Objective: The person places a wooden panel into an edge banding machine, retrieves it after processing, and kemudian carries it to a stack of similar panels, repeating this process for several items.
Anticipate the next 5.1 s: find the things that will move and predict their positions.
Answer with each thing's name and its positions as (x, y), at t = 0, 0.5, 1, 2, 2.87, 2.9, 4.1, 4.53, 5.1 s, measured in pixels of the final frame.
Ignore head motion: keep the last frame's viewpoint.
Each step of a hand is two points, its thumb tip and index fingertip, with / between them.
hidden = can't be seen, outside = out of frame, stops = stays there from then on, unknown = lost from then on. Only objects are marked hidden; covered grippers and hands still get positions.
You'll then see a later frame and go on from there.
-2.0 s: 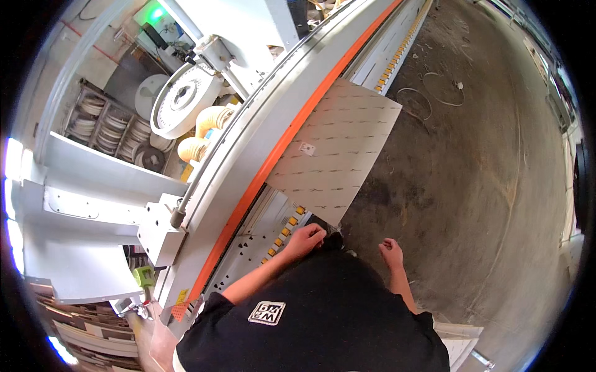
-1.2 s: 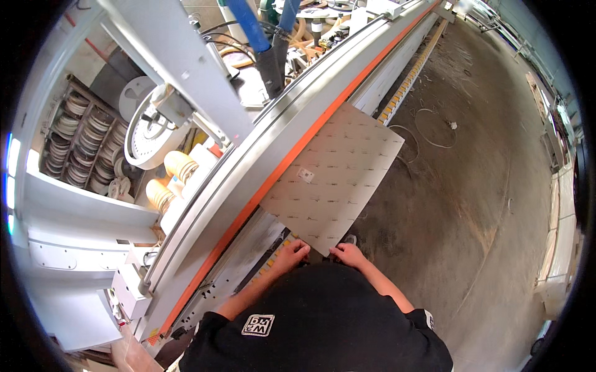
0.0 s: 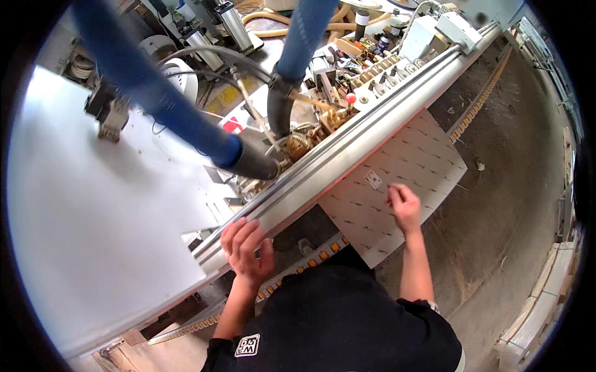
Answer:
left hand: (264, 238)/(260, 230) (264, 235)/(252, 227) (273, 215)/(259, 217) (277, 180)/(268, 182) (283, 226)/(271, 215) (286, 226)/(273, 215) outside outside outside
right hand: (392, 189)/(389, 191) (418, 105)/(415, 99) (465, 129)/(454, 105) (460, 129)/(454, 103) (429, 116)/(423, 103) (427, 123)/(421, 111) (245, 329)/(244, 324) (215, 356)/(215, 353) outside

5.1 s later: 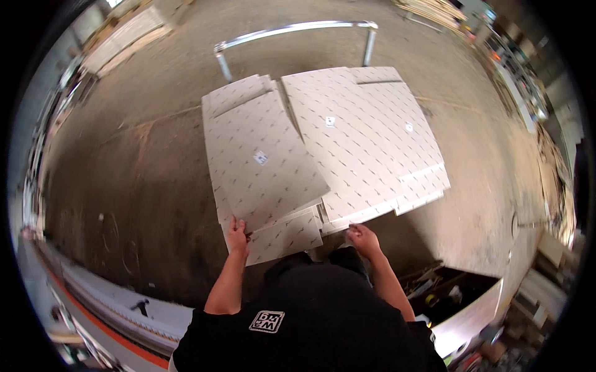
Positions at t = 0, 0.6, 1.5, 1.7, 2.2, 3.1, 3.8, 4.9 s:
beige film-covered wooden panel: (263, 160) (287, 207) (389, 332) (399, 342) (396, 348) (340, 362) outside outside
beige film-covered wooden panel: (237, 99) (237, 99) (237, 99) (237, 99) (237, 99) (237, 99) (265, 157) (351, 281)
left hand: (242, 221)/(235, 216) (327, 256)/(327, 250) (427, 317)/(422, 312) (437, 309)/(431, 303) (434, 310)/(428, 302) (391, 330)/(391, 318) (362, 288)/(365, 282) (387, 311)/(385, 302)
right hand: (349, 232)/(351, 227) (351, 237)/(350, 242) (373, 293)/(373, 289) (380, 309)/(380, 301) (376, 321)/(380, 312) (319, 199)/(320, 199) (317, 180)/(319, 189) (342, 181)/(340, 181)

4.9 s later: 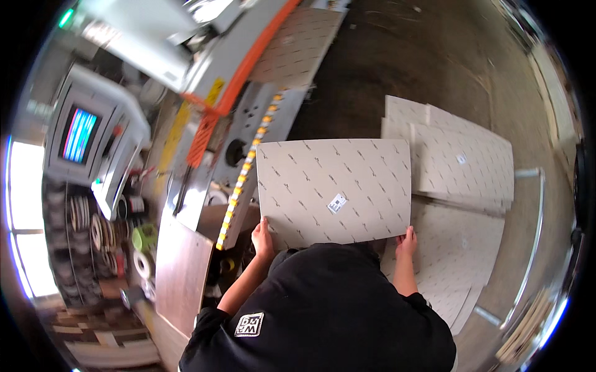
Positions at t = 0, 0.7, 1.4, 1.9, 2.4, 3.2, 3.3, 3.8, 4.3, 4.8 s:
beige film-covered wooden panel: (335, 193) (212, 230) (198, 233) (193, 229) (203, 198) (203, 204) (203, 204) hidden hidden hidden
left hand: (263, 219)/(271, 222) (218, 277)/(222, 275) (222, 280)/(232, 280) (230, 282)/(238, 281) (238, 258)/(246, 256) (270, 318)/(272, 315) (272, 335)/(274, 332) (273, 358)/(275, 355) (268, 365)/(270, 365) (164, 346)/(166, 345)
right hand: (411, 227)/(407, 226) (300, 176)/(298, 174) (274, 206)/(283, 212) (255, 218)/(263, 224) (270, 184)/(278, 193) (250, 270)/(256, 265) (265, 295)/(261, 279) (228, 343)/(230, 339) (184, 345)/(184, 341) (164, 324)/(169, 314)

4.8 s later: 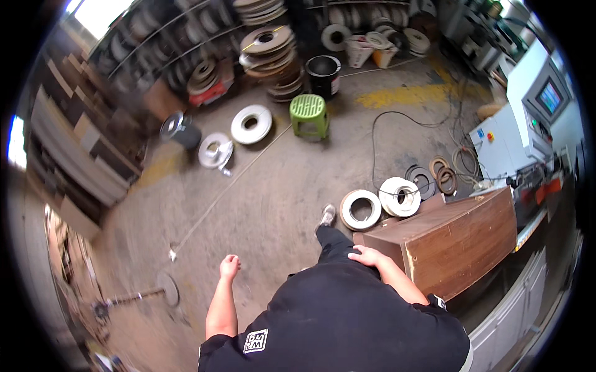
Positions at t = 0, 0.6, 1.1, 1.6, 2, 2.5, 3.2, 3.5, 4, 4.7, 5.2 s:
left hand: (237, 258)/(238, 258) (293, 165)/(296, 166) (347, 58)/(346, 62) (404, 51)/(402, 53) (404, 45)/(402, 47) (455, 34)/(454, 36) (456, 39)/(454, 39) (471, 44)/(471, 44) (479, 49)/(478, 49) (505, 76)/(504, 75) (513, 91)/(512, 91)
right hand: (349, 255)/(355, 247) (387, 136)/(386, 142) (419, 131)/(412, 137) (445, 94)/(444, 101) (461, 83)/(460, 88) (464, 79)/(461, 79) (489, 54)/(487, 57) (495, 55)/(494, 58) (509, 56)/(507, 57) (516, 66)/(515, 67) (518, 65)/(517, 68)

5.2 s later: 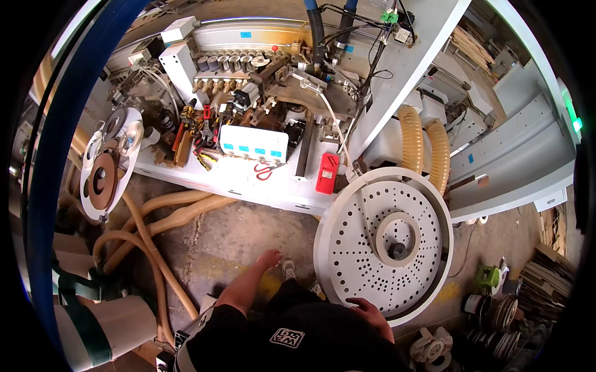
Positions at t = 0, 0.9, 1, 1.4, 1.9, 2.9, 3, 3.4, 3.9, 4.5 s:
left hand: (281, 255)/(281, 257) (280, 267)/(278, 269) (282, 262)/(280, 265) (267, 250)/(265, 253) (245, 235)/(243, 240) (266, 270)/(261, 268) (275, 276)/(272, 275) (305, 297)/(298, 296) (392, 302)/(387, 303) (473, 281)/(471, 281)
right hand: (352, 308)/(349, 301) (354, 315)/(346, 311) (352, 309)/(346, 305) (336, 286)/(328, 281) (306, 242)/(300, 245) (346, 342)/(341, 341) (357, 353)/(352, 353) (395, 352)/(393, 350) (416, 361)/(411, 361) (464, 331)/(462, 333)

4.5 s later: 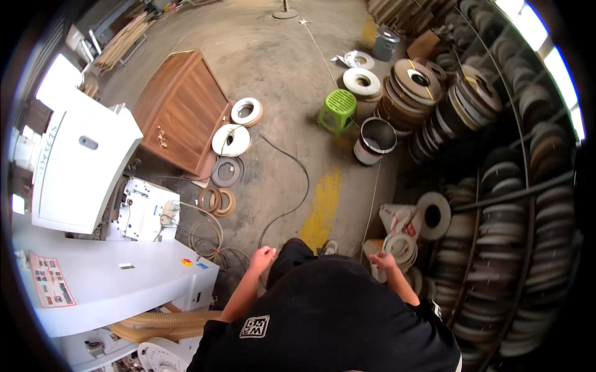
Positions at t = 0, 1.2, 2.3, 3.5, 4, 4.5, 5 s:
left hand: (272, 250)/(272, 252) (246, 79)/(248, 83) (171, 72)/(175, 72) (141, 110)/(144, 112) (121, 128)/(124, 128) (118, 140)/(121, 138) (123, 139)/(125, 138)
right hand: (370, 256)/(372, 260) (314, 55)/(315, 58) (207, 41)/(208, 40) (114, 133)/(118, 135) (114, 143)/(117, 141) (118, 133)/(121, 132) (112, 140)/(113, 146)

